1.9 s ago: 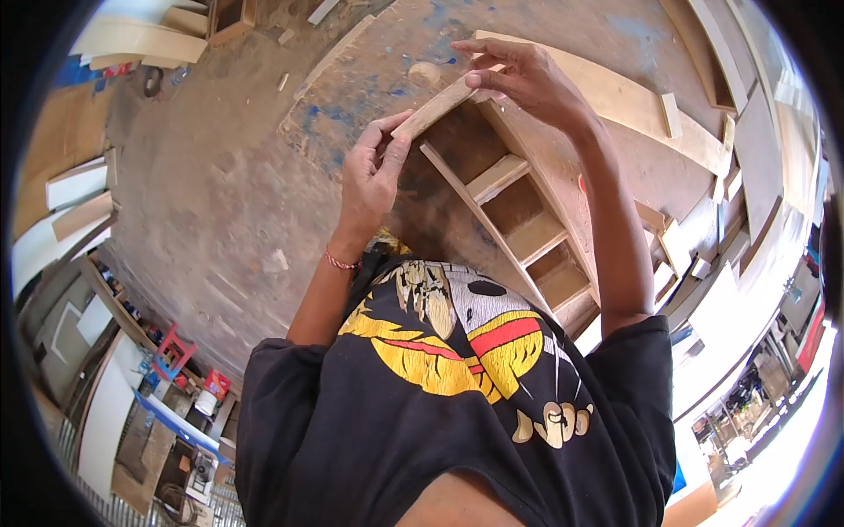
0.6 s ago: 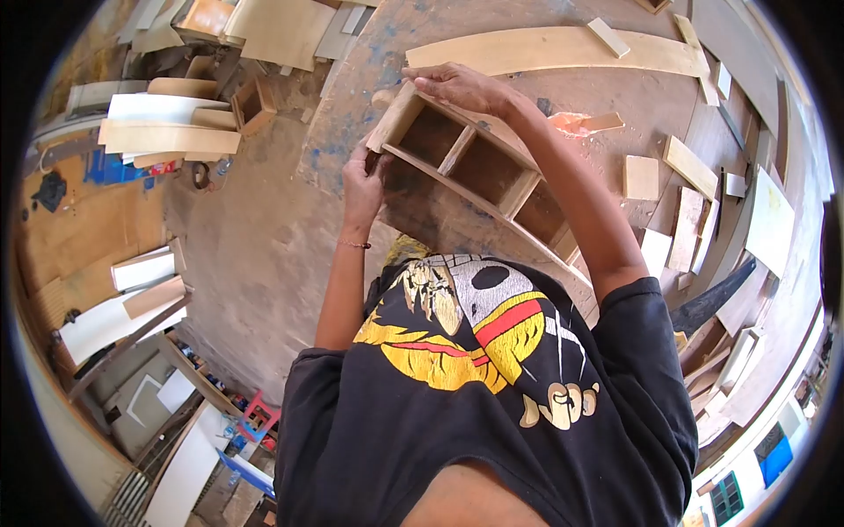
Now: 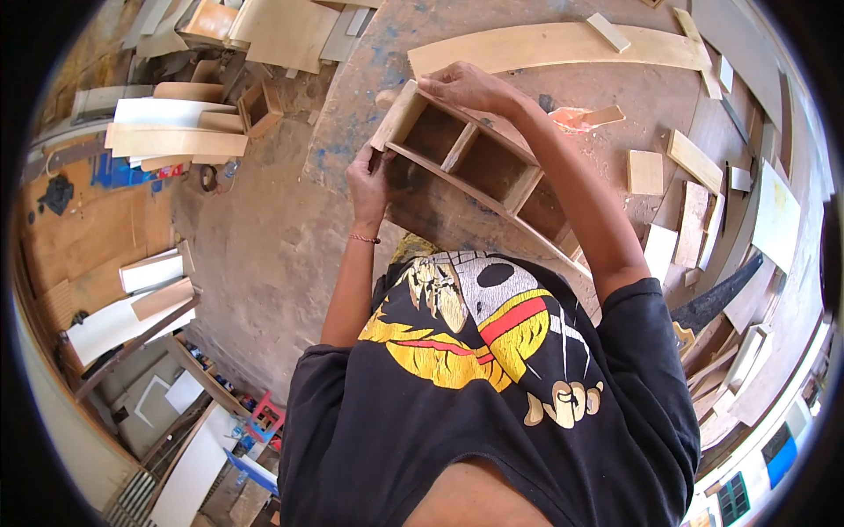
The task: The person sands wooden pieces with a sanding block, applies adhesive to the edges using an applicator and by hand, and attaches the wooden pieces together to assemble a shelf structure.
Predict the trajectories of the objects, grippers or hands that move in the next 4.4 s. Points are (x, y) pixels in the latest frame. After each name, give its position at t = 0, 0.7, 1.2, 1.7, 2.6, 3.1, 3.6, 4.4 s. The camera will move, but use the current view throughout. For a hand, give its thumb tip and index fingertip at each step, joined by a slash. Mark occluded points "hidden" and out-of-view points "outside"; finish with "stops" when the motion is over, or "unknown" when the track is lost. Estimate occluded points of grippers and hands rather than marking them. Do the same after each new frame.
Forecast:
wooden shelf frame with dividers: (488, 173) (491, 173) (492, 174) (494, 177) (517, 182) (513, 180) (514, 176) hidden
left hand: (390, 149)/(387, 140) (393, 152)/(386, 140) (404, 161)/(394, 132) (369, 89)/(401, 82) (391, 177)/(405, 73) (399, 169)/(408, 71) (404, 169)/(409, 69) (393, 175)/(393, 73)
right hand: (415, 86)/(441, 100) (413, 68)/(427, 90) (409, 76)/(416, 87) (443, 87)/(459, 75) (430, 178)/(466, 100) (422, 165)/(445, 105) (411, 174)/(444, 130) unknown

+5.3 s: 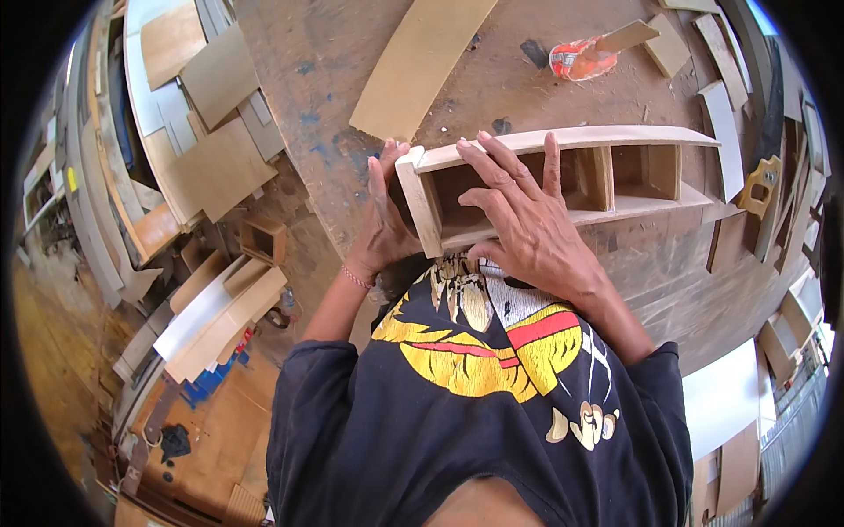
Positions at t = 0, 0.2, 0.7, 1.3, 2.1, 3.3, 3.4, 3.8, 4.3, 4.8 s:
wooden shelf frame with dividers: (570, 182) (571, 179) (598, 193) (577, 189) (583, 188) (586, 185) (587, 186) (578, 177) (563, 163) (590, 184)
left hand: (450, 236)/(371, 158) (451, 233)/(374, 157) (448, 272)/(365, 167) (386, 220)/(386, 140) (404, 189)/(395, 139) (392, 190)/(375, 141) (383, 194)/(377, 142) (397, 181)/(393, 138) (394, 239)/(348, 177) (491, 248)/(464, 224)
right hand: (477, 253)/(472, 202) (479, 253)/(474, 201) (562, 256)/(599, 167) (766, 184)/(715, 115) (760, 187)/(715, 114) (771, 192)/(721, 112) (769, 186)/(720, 108) (763, 181)/(714, 105) (771, 201)/(732, 124) (758, 194)/(713, 116)

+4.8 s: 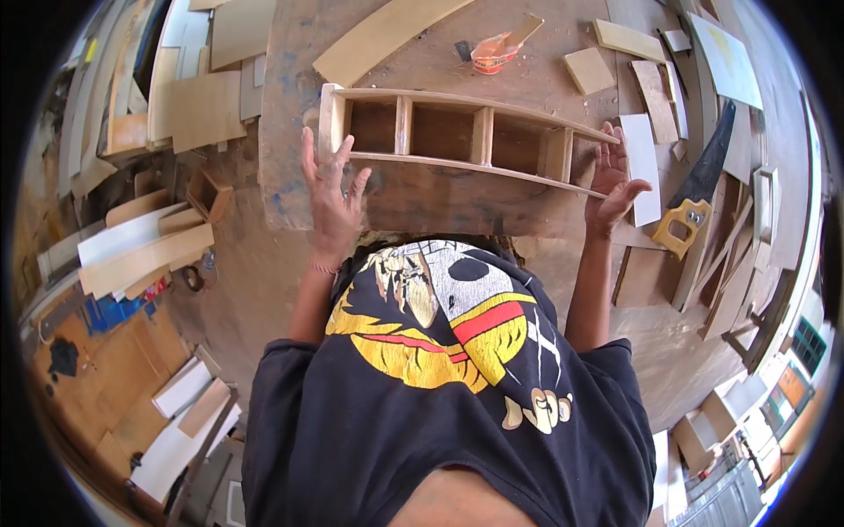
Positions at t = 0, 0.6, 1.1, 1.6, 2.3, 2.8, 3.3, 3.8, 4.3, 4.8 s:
left hand: (369, 171)/(352, 138) (373, 164)/(356, 147) (368, 166)/(319, 135) (290, 114)/(308, 93) (344, 103)/(345, 72) (342, 97)/(351, 80) (335, 91)/(325, 66) (401, 133)/(381, 121) (416, 126)/(391, 129) (414, 129)/(393, 130)

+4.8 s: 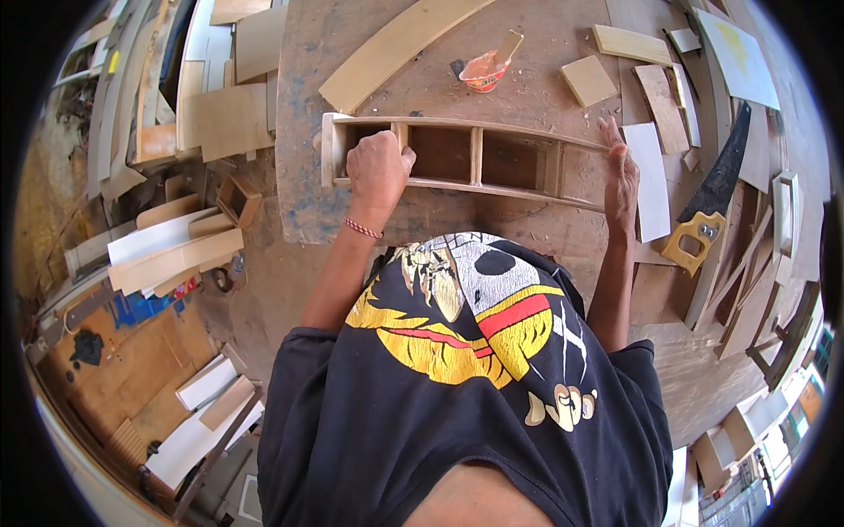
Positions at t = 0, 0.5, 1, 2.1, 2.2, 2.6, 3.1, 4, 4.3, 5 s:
wooden shelf frame with dividers: (464, 154) (463, 154) (463, 154) (468, 156) (469, 156) (464, 155) (460, 155) (457, 160) (457, 160) (489, 171)
small wooden end panel: (330, 149) (330, 149) (330, 149) (330, 149) (330, 149) (330, 149) (331, 145) (333, 162) (333, 162) (359, 202)
left hand: (410, 151)/(391, 153) (409, 150)/(393, 153) (416, 153)/(381, 152) (479, 201)/(477, 158) (479, 203)/(477, 160) (311, 135)/(300, 113) (320, 135)/(325, 123) (367, 97)/(366, 82) (349, 103)/(354, 105) (503, 147)/(503, 126)
right hand: (619, 145)/(614, 117) (621, 146)/(613, 116) (622, 145)/(612, 116) (621, 147)/(613, 116) (622, 147)/(611, 116) (656, 178)/(631, 130) (638, 176)/(620, 131) (555, 236)/(557, 226) (485, 223)/(483, 213) (589, 222)/(590, 221)

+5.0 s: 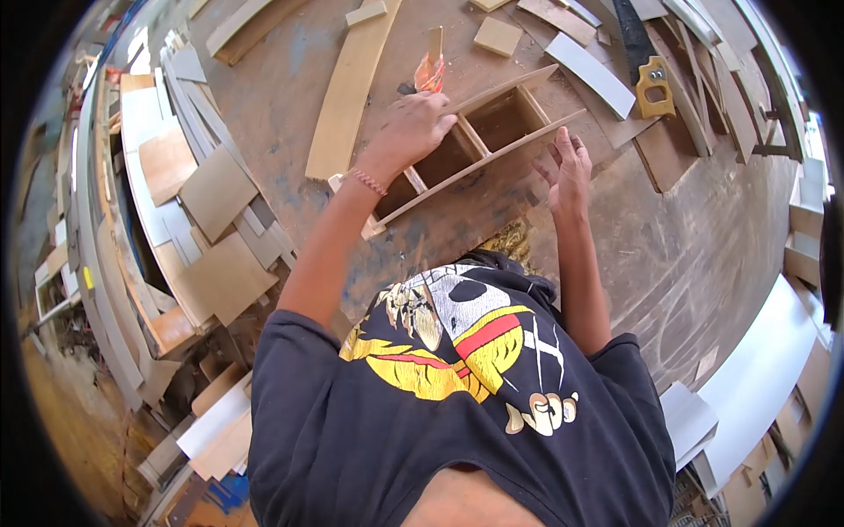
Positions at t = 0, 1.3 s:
wooden shelf frame with dividers: (459, 148) (476, 140)
small wooden end panel: (368, 221) (334, 188)
left hand: (454, 118)/(442, 105) (497, 92)/(488, 86)
right hand: (565, 129)/(566, 133) (581, 107)/(594, 111)

